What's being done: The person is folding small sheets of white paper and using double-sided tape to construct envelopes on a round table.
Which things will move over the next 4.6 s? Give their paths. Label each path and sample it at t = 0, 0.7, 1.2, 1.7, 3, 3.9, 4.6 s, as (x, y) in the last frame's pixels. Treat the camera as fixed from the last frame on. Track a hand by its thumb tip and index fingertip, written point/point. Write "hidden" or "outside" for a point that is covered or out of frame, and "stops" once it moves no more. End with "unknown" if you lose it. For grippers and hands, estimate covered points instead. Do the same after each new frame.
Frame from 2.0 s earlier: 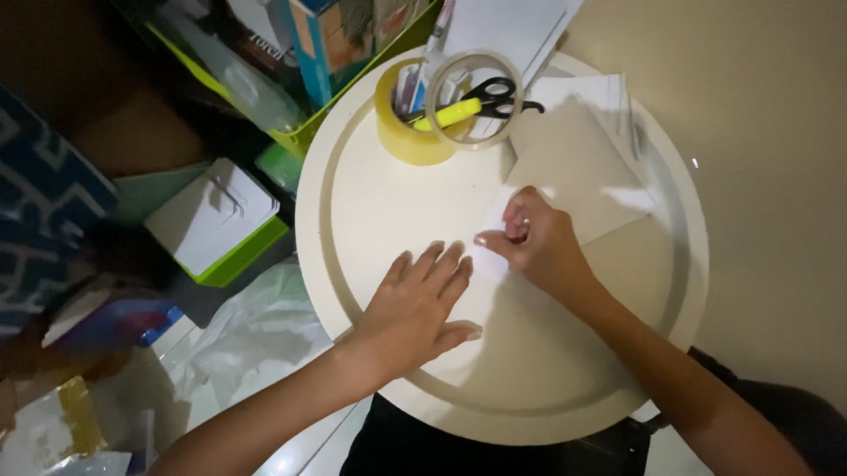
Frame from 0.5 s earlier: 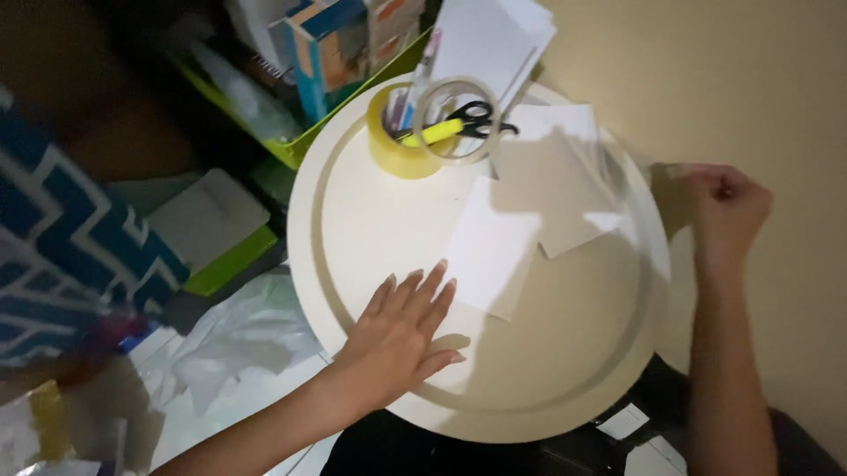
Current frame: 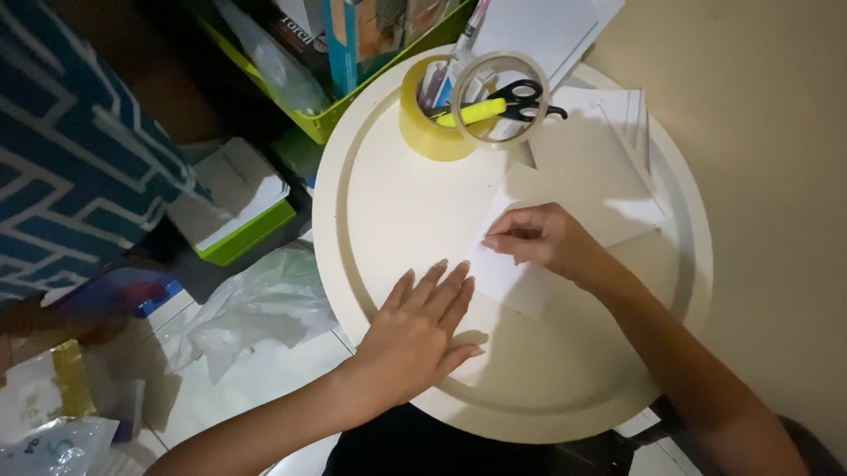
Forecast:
right hand: (486, 246)/(486, 249) (479, 243)/(482, 247) (481, 241)/(485, 246) (479, 241)/(483, 246) (474, 248)/(509, 228) (730, 188)/(721, 182) (718, 182)/(704, 170)

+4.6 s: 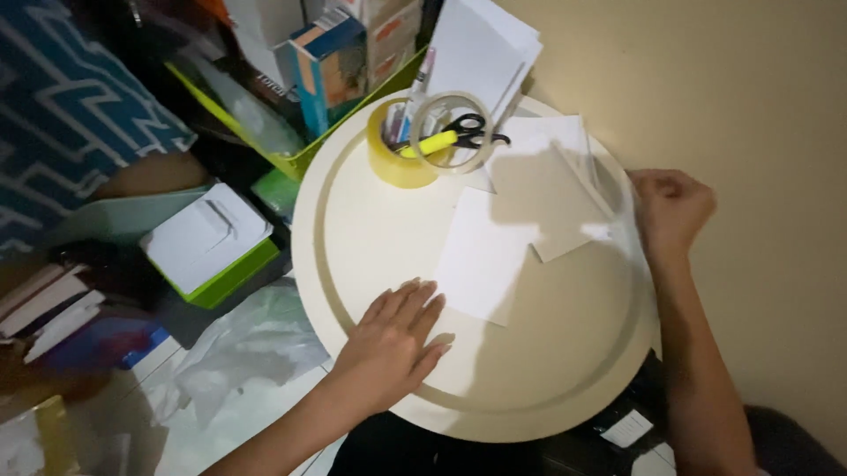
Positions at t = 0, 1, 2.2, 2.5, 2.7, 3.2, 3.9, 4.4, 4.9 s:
left hand: (445, 345)/(440, 301) (469, 354)/(447, 282) (468, 349)/(447, 289) (466, 346)/(447, 288) (467, 346)/(447, 287) (472, 334)/(447, 265) (463, 304)/(454, 260) (456, 328)/(449, 275) (458, 334)/(446, 278)
right hand: (646, 185)/(634, 176) (458, 240)/(449, 245) (459, 240)/(455, 244) (464, 235)/(458, 239) (464, 234)/(459, 238) (466, 231)/(453, 232) (480, 219)/(465, 218) (467, 227)/(451, 234) (462, 229)/(451, 247)

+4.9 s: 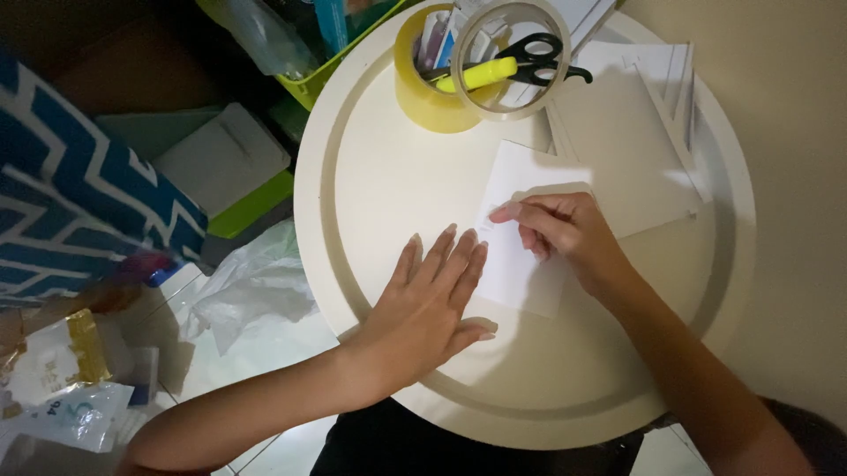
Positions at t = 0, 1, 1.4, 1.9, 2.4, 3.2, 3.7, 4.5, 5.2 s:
right hand: (513, 199)/(494, 218) (514, 205)/(497, 213) (492, 223)/(491, 217) (491, 214)/(488, 216) (489, 228)/(488, 226) (497, 214)/(495, 215) (488, 214)/(487, 217) stops

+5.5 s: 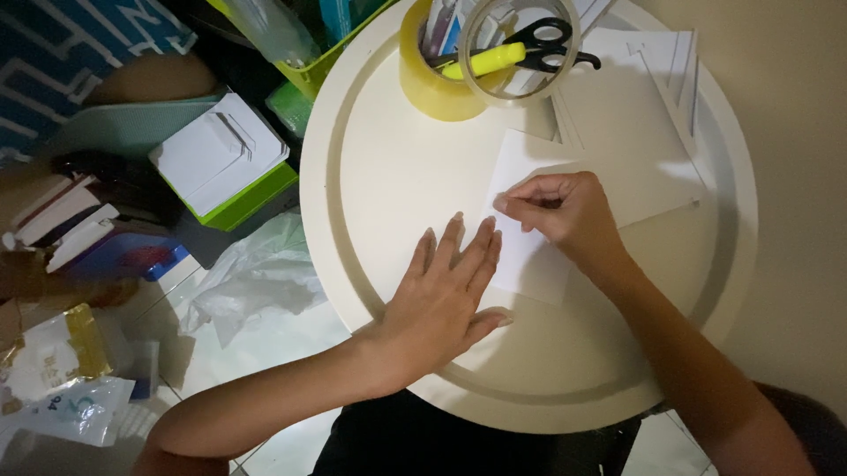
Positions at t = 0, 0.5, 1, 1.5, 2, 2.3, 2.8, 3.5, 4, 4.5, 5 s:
thin clear tape roll: (519, 45) (519, 45) (519, 45) (519, 45) (545, 26) (625, 48) (646, 119) (595, 221) (553, 234) (514, 209) (492, 195)
left hand: (507, 316)/(497, 240) (504, 316)/(496, 243) (503, 319)/(491, 246) (504, 322)/(494, 245) (493, 337)/(491, 254) (463, 297)/(475, 244) (481, 316)/(467, 232) (529, 268)/(558, 146) (463, 202)/(521, 202) (418, 176)/(468, 181) (396, 177)/(452, 175)
right hand: (498, 202)/(497, 205) (492, 207)/(501, 203) (496, 211)/(520, 193) (535, 136)/(533, 145) (560, 81)/(540, 103) (640, 132)/(601, 123) (663, 196)/(626, 173) (679, 318)/(710, 309) (627, 362)/(705, 321) (602, 387)/(694, 351) unknown

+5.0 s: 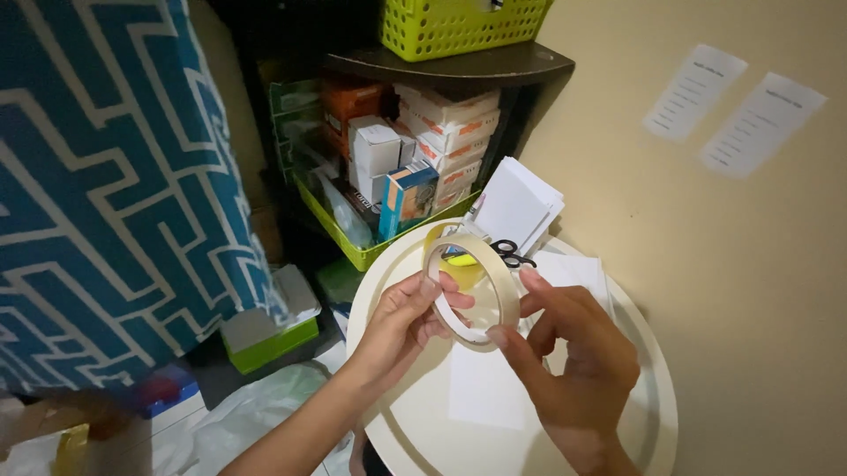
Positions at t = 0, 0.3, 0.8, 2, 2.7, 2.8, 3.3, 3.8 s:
thin clear tape roll: (471, 291) (465, 290) (468, 295) (515, 342) (506, 341) (506, 340) (499, 347) (492, 346)
left hand: (434, 280)/(455, 285) (435, 282)/(457, 285) (435, 282)/(459, 286) (496, 362)/(485, 292) (501, 336)/(481, 348) (498, 328)/(496, 306) (541, 289)/(544, 278) (522, 291)/(523, 287)
right hand: (498, 326)/(527, 278) (478, 337)/(502, 295) (498, 328)/(509, 306) (536, 306)/(549, 294) (577, 294)/(592, 304) (568, 300)/(623, 289) (565, 291)/(565, 271) (538, 257)/(530, 233)

